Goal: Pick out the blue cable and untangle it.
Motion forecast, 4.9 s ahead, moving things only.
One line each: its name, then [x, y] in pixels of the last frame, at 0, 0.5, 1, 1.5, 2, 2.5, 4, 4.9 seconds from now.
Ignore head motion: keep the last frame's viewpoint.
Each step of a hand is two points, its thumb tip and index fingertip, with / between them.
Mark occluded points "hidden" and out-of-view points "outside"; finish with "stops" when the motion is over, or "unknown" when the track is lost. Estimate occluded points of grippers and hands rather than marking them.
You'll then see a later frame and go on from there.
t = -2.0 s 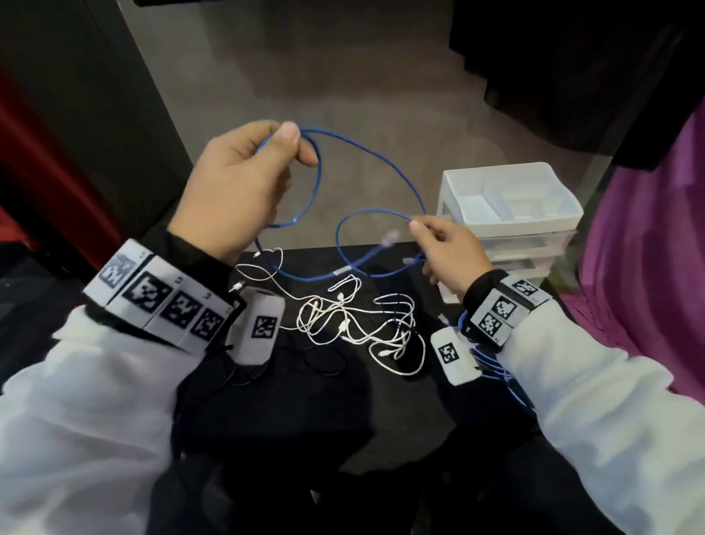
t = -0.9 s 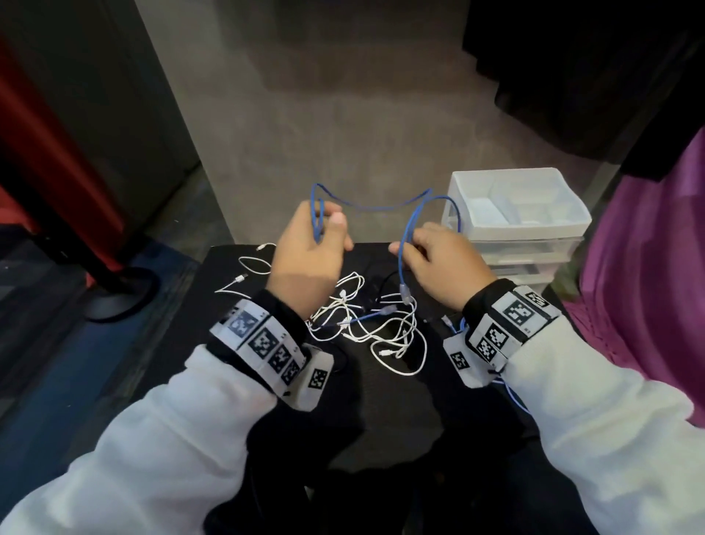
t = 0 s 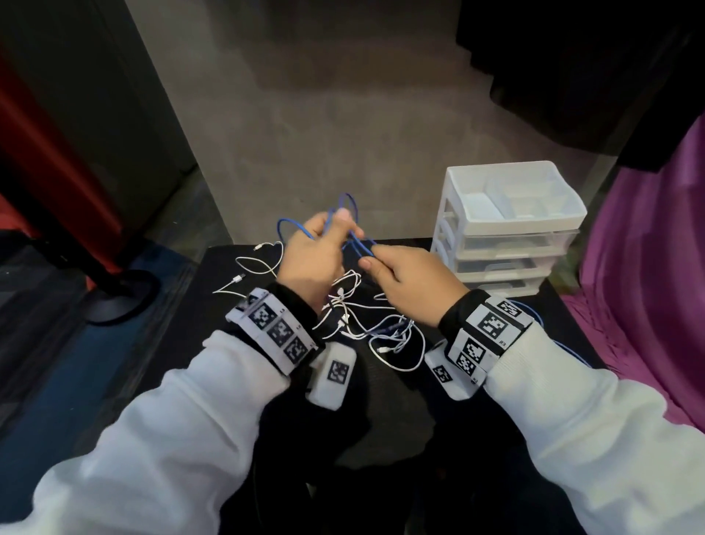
blue network cable: [347, 229] [255, 230] [324, 258] [464, 302] [490, 329] [508, 317] stops
black cable: [254, 346] [254, 346] [254, 346] [254, 346] [254, 346] [254, 346] [239, 335] [214, 339]
thick white USB cable: [391, 340] [391, 340] [391, 340] [391, 340] [391, 340] [391, 340] [371, 321] [369, 301]
left hand: [339, 211]/[350, 228] [198, 161]/[223, 171] [256, 184]/[287, 215] [430, 234]/[441, 276] [454, 319]/[438, 306] [376, 356]/[385, 357] [233, 343]/[239, 335] [388, 325]/[373, 276]
right hand: [363, 260]/[380, 277] [399, 280]/[406, 304] [417, 273]/[386, 245] [484, 256]/[462, 259] [503, 325]/[523, 299] [509, 308]/[555, 281] [370, 365]/[373, 349] [418, 269]/[391, 266]

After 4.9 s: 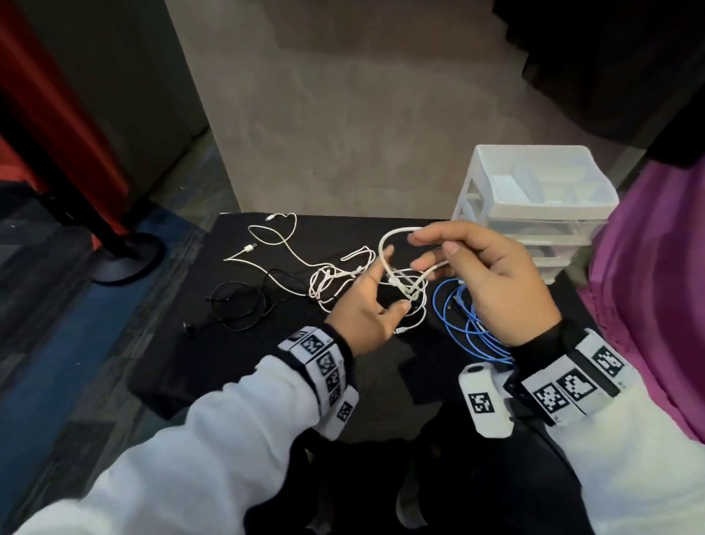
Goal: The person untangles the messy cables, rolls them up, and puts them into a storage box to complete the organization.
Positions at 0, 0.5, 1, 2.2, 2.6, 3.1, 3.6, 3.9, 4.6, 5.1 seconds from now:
black cable: [240, 303] [240, 303] hidden [241, 306] [289, 313] [334, 296] [385, 258] [367, 248] [250, 296] [247, 304]
thick white USB cable: [405, 270] [407, 226] [395, 226] [284, 261] [397, 297] [397, 297] [397, 297] [397, 297] [397, 297] [382, 301]
thin white USB cable: [275, 248] [275, 248] [275, 248] [259, 237] [278, 248] stops
left hand: [407, 302]/[395, 252] [367, 175]/[380, 185] [366, 182]/[379, 189] [360, 367]/[362, 359] [355, 356]/[356, 351] [308, 286]/[310, 284] [341, 318]/[323, 290] [413, 315]/[338, 219] [196, 268]/[217, 283] [205, 290]/[210, 301]
right hand: [450, 245]/[423, 239] [457, 250]/[450, 225] [377, 251]/[372, 230] [300, 273]/[299, 234] [363, 293]/[359, 293] [428, 304]/[427, 305] [415, 221]/[403, 215] [380, 230]/[361, 221] [328, 276]/[313, 268] [403, 287]/[396, 295]

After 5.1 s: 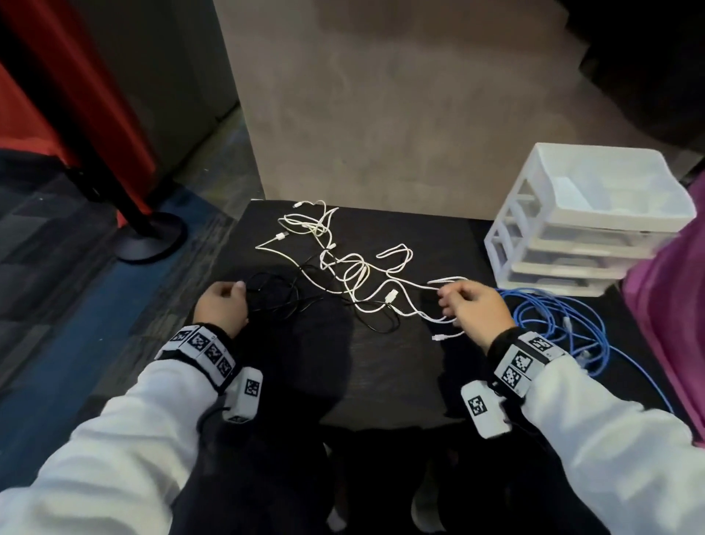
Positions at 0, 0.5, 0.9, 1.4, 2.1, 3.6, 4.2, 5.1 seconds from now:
black cable: [281, 296] [279, 295] [283, 296] [314, 298] [297, 309] stops
thick white USB cable: [424, 303] [410, 302] [446, 312] [479, 258] [507, 246] [480, 320] [519, 351] [484, 333]
kinked white cable: [391, 267] [391, 267] [413, 267] [484, 240] [604, 224] [488, 210] [357, 138] [354, 244]
left hand: [241, 280]/[244, 290] [271, 319]/[258, 303] [260, 336]/[244, 332] [387, 285]/[383, 288] [444, 297]/[440, 326] [468, 293]/[466, 274] [368, 139]/[367, 152] [326, 233]/[334, 218]
right hand: [446, 290]/[438, 298] [428, 311]/[426, 304] [449, 282]/[452, 292] [525, 207]/[520, 215] [671, 117]/[653, 122] [474, 240]/[466, 257] [439, 353]/[446, 356] [474, 316]/[476, 324]

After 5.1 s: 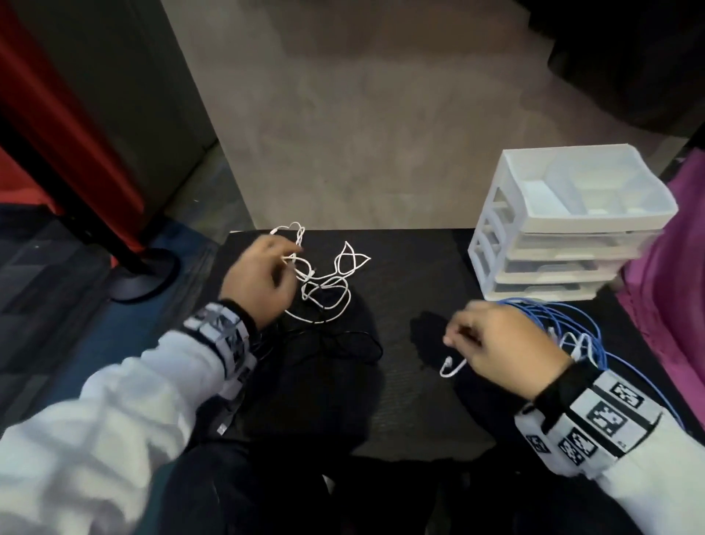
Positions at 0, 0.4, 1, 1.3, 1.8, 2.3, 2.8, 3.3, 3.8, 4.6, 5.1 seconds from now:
blue network cable: [562, 329] [562, 329] [562, 329] [562, 329] [562, 329] [562, 329] [500, 340] [443, 321] [400, 156] [417, 282] [423, 290]
black cable: [314, 344] [314, 344] [314, 344] [314, 344] [314, 344] [314, 344] [314, 344] [314, 344] [314, 344] [266, 348] [352, 380]
thick white USB cable: [463, 359] [450, 312] [436, 347] [414, 338] [293, 220] [265, 278] [263, 291] stops
left hand: [292, 267]/[300, 250] [427, 317]/[429, 338] [314, 310]/[333, 315] [445, 365]/[441, 347] [285, 214]/[295, 220] [255, 290]/[248, 287] [256, 292]/[238, 268] [332, 366]/[328, 341] [329, 370]/[329, 344] [313, 363]/[314, 342] [348, 367]/[359, 358]
right hand: [452, 340]/[454, 349] [432, 304]/[442, 297] [490, 324]/[484, 329] [424, 302]/[409, 306] [464, 324]/[454, 324] [498, 336]/[499, 338] [494, 389]/[505, 345] [470, 350]/[466, 335] [429, 175]/[432, 166] [420, 286]/[429, 246] [368, 396]/[360, 356]

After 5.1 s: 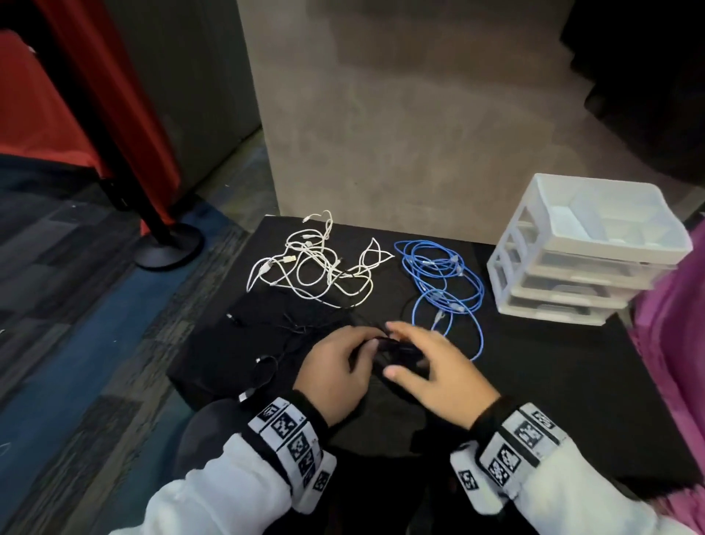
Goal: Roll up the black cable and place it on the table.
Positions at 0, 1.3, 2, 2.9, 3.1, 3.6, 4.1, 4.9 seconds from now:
black cable: [380, 347] [528, 320] [544, 323] [614, 373] [623, 401] [567, 466] [453, 455] [403, 469]
thin black USB cable: [270, 359] [331, 328] [346, 296] [418, 389] [402, 429] stops
left hand: [372, 342]/[383, 335] [343, 348]/[339, 344] [325, 244]/[329, 236] [382, 353]/[380, 328] [434, 390]/[429, 365] [363, 397]/[375, 405] [422, 429]/[436, 422] [386, 379]/[392, 394]
right hand: [387, 370]/[383, 336] [569, 266]/[547, 292] [584, 268]/[560, 293] [671, 299]/[627, 332] [695, 287]/[648, 334] [577, 369]/[555, 385] [459, 414]/[449, 428] [442, 497]/[438, 499]

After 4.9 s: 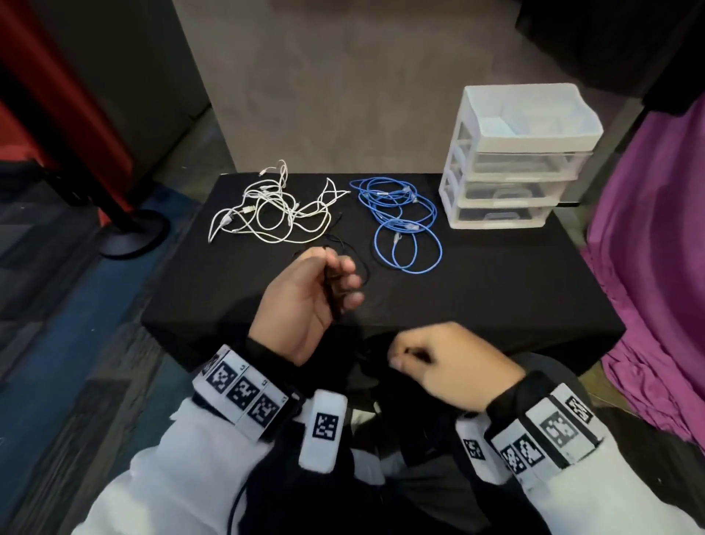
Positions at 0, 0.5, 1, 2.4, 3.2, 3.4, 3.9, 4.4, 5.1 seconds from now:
black cable: [344, 311] [359, 313] [351, 329] [382, 329] [352, 289] [336, 288] [390, 297] [320, 283] [374, 313]
left hand: [330, 259]/[334, 264] [354, 282]/[339, 312] [365, 291]/[358, 325] [373, 292]/[380, 323] [339, 257]/[348, 280] [314, 235]/[329, 252] [370, 287]/[379, 318] [298, 228]/[309, 243] [370, 299]/[376, 332]
right hand: [396, 358]/[393, 360] [392, 299]/[381, 289] [387, 320]/[371, 290] [380, 306]/[380, 309] [399, 273]/[402, 295] [372, 331]/[366, 349] [377, 310]/[409, 298] [370, 321]/[362, 340] [381, 310]/[399, 306]

